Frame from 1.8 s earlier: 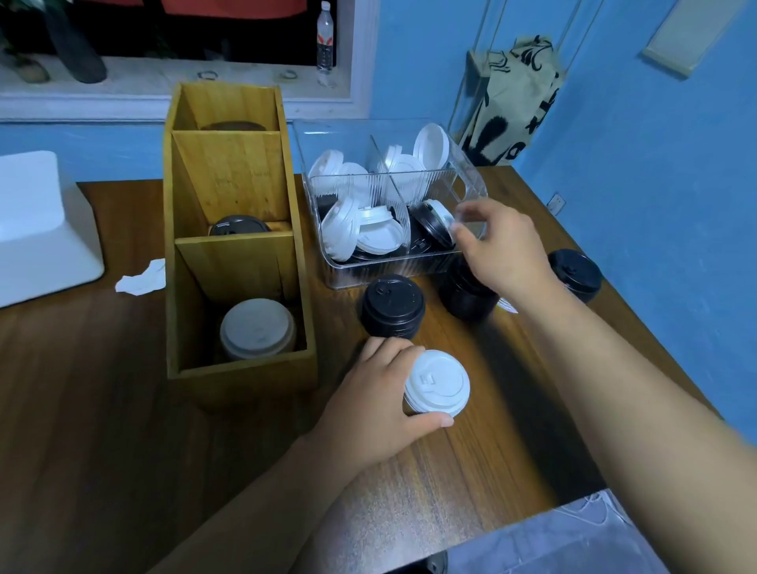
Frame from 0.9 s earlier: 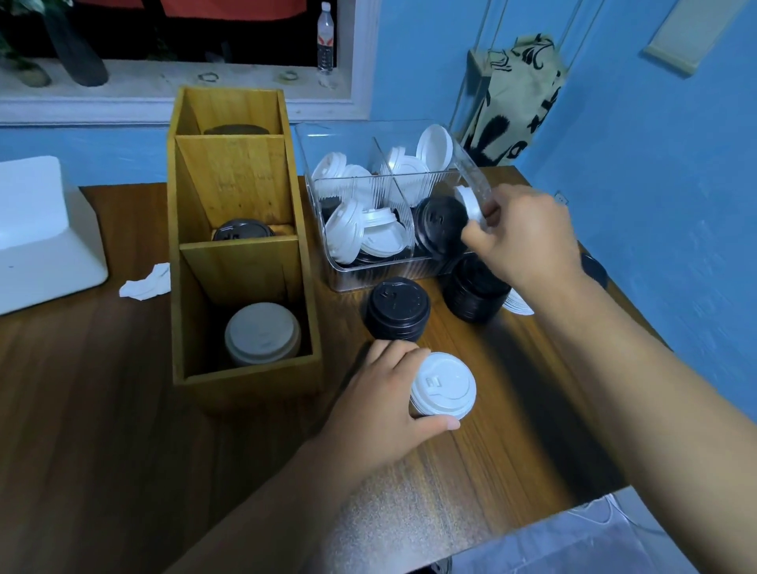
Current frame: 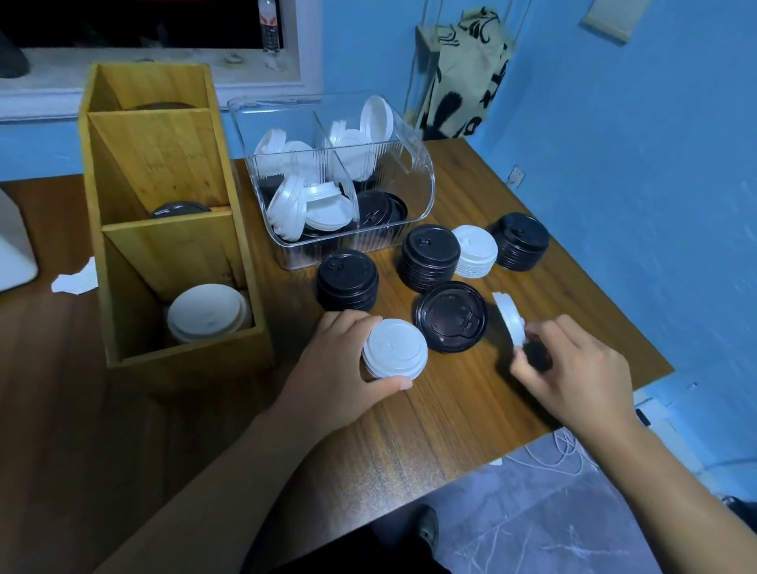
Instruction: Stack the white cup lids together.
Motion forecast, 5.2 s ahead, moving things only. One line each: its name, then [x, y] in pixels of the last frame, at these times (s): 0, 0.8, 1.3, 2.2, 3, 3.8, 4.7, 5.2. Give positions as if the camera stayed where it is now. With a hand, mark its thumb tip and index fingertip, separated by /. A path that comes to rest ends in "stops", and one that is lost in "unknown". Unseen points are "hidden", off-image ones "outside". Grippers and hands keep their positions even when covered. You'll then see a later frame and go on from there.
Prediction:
stack of white cup lids: [395, 350] [395, 351] [395, 351] [378, 355] [389, 352] [394, 359] [387, 344] [386, 343]
white cup lid: [510, 320] [552, 282] [515, 329] [411, 338] [390, 344] [395, 351] [389, 338] [387, 337]
white cup lid: [289, 207] [289, 207] [289, 207] [289, 207] [289, 207] [289, 207] [290, 208] [295, 184]
left hand: [409, 382]/[383, 316] [408, 384]/[380, 317] [408, 383]/[382, 317] [410, 386]/[380, 303] [410, 378]/[389, 326] [409, 384]/[388, 320] [402, 368]/[378, 304] [402, 368]/[378, 303]
right hand: [520, 349]/[531, 340] [524, 307]/[532, 288] [540, 309]/[532, 335] [390, 364]/[409, 312] [367, 374]/[393, 333] [384, 329]/[386, 313] [280, 215]/[279, 180] [272, 185]/[299, 148]

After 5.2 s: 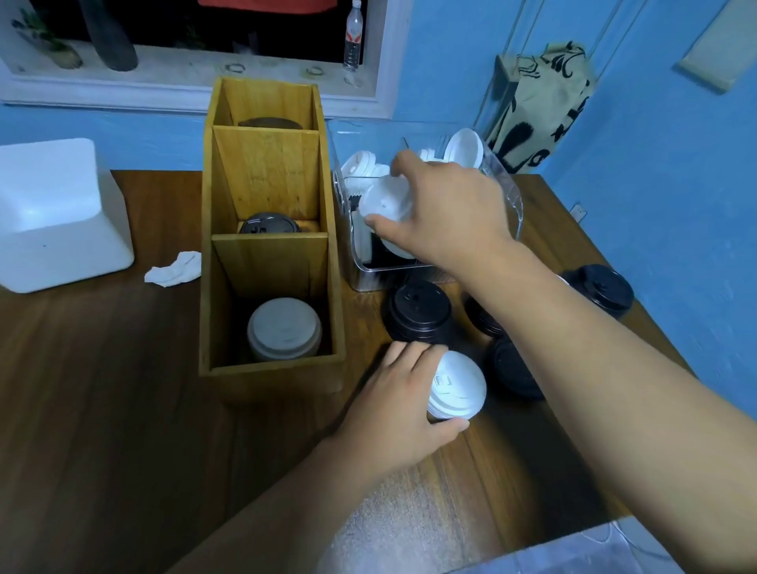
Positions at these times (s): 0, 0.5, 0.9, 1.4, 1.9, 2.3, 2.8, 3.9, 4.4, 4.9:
white cup lid: [389, 213] [522, 433] [533, 443] [530, 458] [466, 387] [457, 383] stops
white cup lid: [399, 220] [399, 220] [399, 220] [399, 220] [399, 220] [399, 220] [399, 220] [534, 436] [525, 447] [526, 431]
left hand: [469, 417]/[451, 343] [467, 420]/[450, 347] [465, 423]/[447, 346] [469, 422]/[446, 338] [471, 424]/[444, 333] [475, 432]/[447, 341] [474, 422]/[443, 333] stops
right hand: [371, 214]/[400, 179] [501, 453]/[540, 426] [520, 484]/[566, 457] [519, 489]/[517, 427] [445, 405]/[456, 352] [428, 402]/[447, 360] [419, 244]/[412, 225] [525, 479]/[551, 455] [530, 486]/[524, 418] [520, 460]/[538, 414]

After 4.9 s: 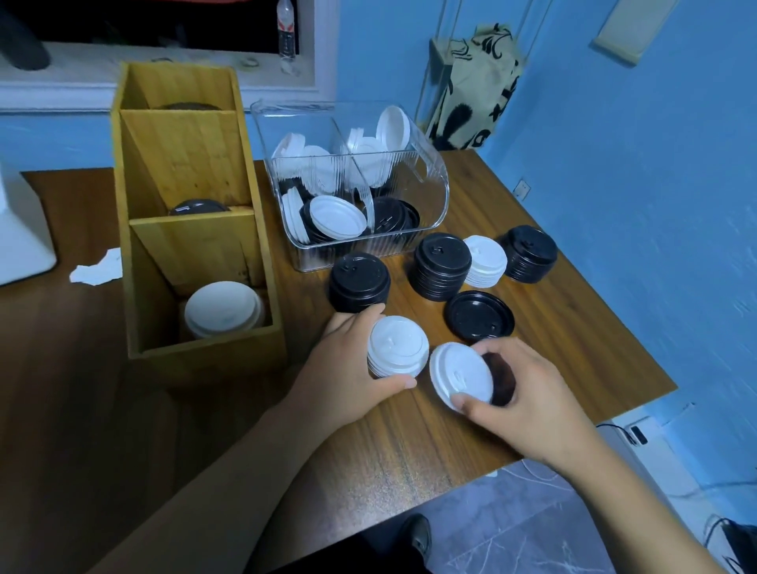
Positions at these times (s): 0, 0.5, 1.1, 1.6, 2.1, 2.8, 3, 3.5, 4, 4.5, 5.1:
white cup lid: [461, 376] [399, 341] [396, 342] [401, 342] [399, 340] [397, 340] [398, 341] hidden hidden hidden hidden
white cup lid: [337, 217] [337, 217] [337, 217] [324, 211] [444, 306] [453, 397] [449, 393] [403, 339] [397, 340] [394, 336] [391, 335]
white cup lid: [293, 215] [293, 215] [293, 215] [293, 215] [293, 215] [293, 215] [293, 215] [293, 215] [293, 215] [293, 215] [315, 210]
left hand: [414, 380]/[381, 299] [414, 385]/[379, 299] [415, 378]/[391, 316] [416, 376]/[390, 312] [413, 376]/[388, 309] [411, 380]/[383, 311] [412, 378]/[384, 310] [416, 382]/[380, 298] [417, 385]/[391, 314] [412, 371]/[379, 302] [408, 368]/[375, 302]
right hand: [455, 402]/[470, 359] [378, 366]/[394, 311] [373, 329]/[396, 318] [320, 220]/[334, 226] [474, 321]/[455, 327] [470, 431]/[454, 374] [445, 423]/[438, 359] [386, 358]/[403, 308] [371, 364]/[392, 321] [342, 229]/[344, 236] [338, 209]/[340, 186]

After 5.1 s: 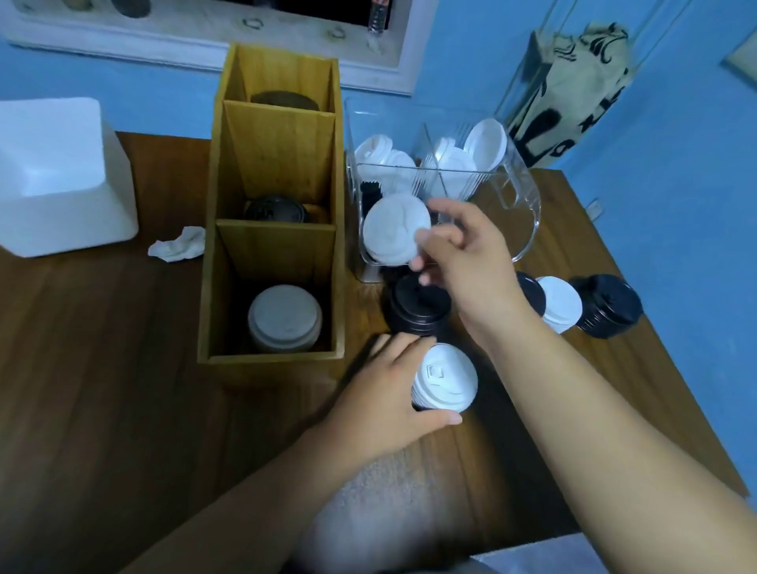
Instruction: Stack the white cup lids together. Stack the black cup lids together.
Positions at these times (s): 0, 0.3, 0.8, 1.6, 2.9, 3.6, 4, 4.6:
stack of white cup lids: [445, 380] [443, 380] [449, 385] [450, 386] [450, 385] [440, 396] [451, 405] [451, 406]
white cup lid: [447, 374] [448, 375] [458, 383] [461, 384] hidden hidden hidden hidden
white cup lid: [396, 230] [516, 390] [509, 430] [504, 447] [451, 379] [442, 390] [451, 402] [448, 398]
black cup lid: [402, 231] [402, 231] [402, 231] [402, 231] [402, 231] [382, 215] [537, 334] [600, 485]
left hand: [460, 415]/[437, 334] [458, 416]/[436, 333] [462, 425]/[438, 342] [467, 422]/[438, 342] [472, 423]/[440, 346] [462, 433]/[427, 346] [454, 404]/[429, 352] [468, 447]/[445, 365]
right hand: [423, 236]/[428, 211] [549, 421]/[547, 390] [515, 470]/[523, 398] [492, 486]/[502, 410] [445, 321]/[448, 323] [389, 253]/[391, 209] [498, 369]/[496, 283] [602, 392]/[615, 359]

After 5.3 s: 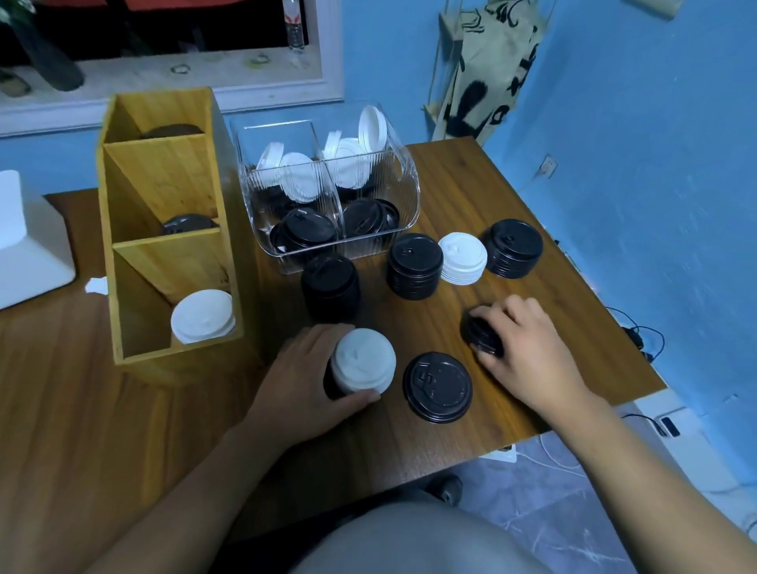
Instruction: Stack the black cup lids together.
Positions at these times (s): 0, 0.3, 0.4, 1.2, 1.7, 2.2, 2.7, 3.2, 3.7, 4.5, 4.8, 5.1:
stack of white cup lids: [362, 362] [362, 362] [363, 363] [363, 361] [355, 359] [349, 349] [346, 344] stops
white cup lid: [364, 357] [364, 357] [365, 357] [365, 357] [357, 354] [351, 344] [348, 340] stops
black cup lid: [483, 333] [494, 334] [492, 333] [427, 388] [425, 351] [415, 343] [415, 343] [415, 343] [415, 343] hidden hidden hidden
black cup lid: [363, 218] [363, 218] [363, 218] [363, 218] [363, 218] [363, 218] [351, 213] [442, 297] [492, 345] [407, 342] [406, 340] [400, 342]
left hand: [378, 393]/[354, 329] [378, 392]/[354, 329] [378, 394]/[354, 328] [378, 393]/[354, 328] [374, 389]/[344, 327] [370, 376]/[336, 317] [367, 368]/[332, 312] stops
right hand: [477, 354]/[476, 312] [489, 351]/[491, 295] [484, 360]/[484, 300] [408, 418]/[423, 347] [425, 380]/[414, 311] [394, 261]/[386, 240] [355, 240]/[345, 212] [423, 320]/[434, 268] [478, 373]/[481, 303] [389, 368]/[399, 309] [386, 367]/[395, 309] [383, 362]/[380, 314]

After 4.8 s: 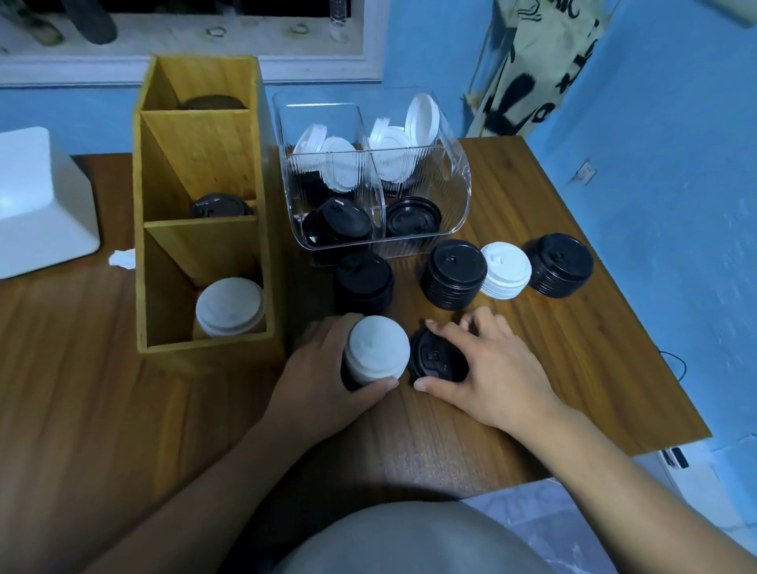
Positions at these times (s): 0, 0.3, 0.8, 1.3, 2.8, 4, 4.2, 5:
black cup lid: [413, 218] [413, 218] [413, 218] hidden [516, 355] [437, 356] [435, 354] [443, 352]
black cup lid: hidden hidden hidden hidden [512, 364] [544, 361] [544, 361] [527, 374]
right hand: [418, 384]/[429, 318] [414, 377]/[414, 323] [413, 352]/[416, 309] [391, 226]/[397, 225] [497, 378]/[520, 319] [429, 385]/[411, 321] [417, 379]/[408, 325] [535, 412]/[508, 344]

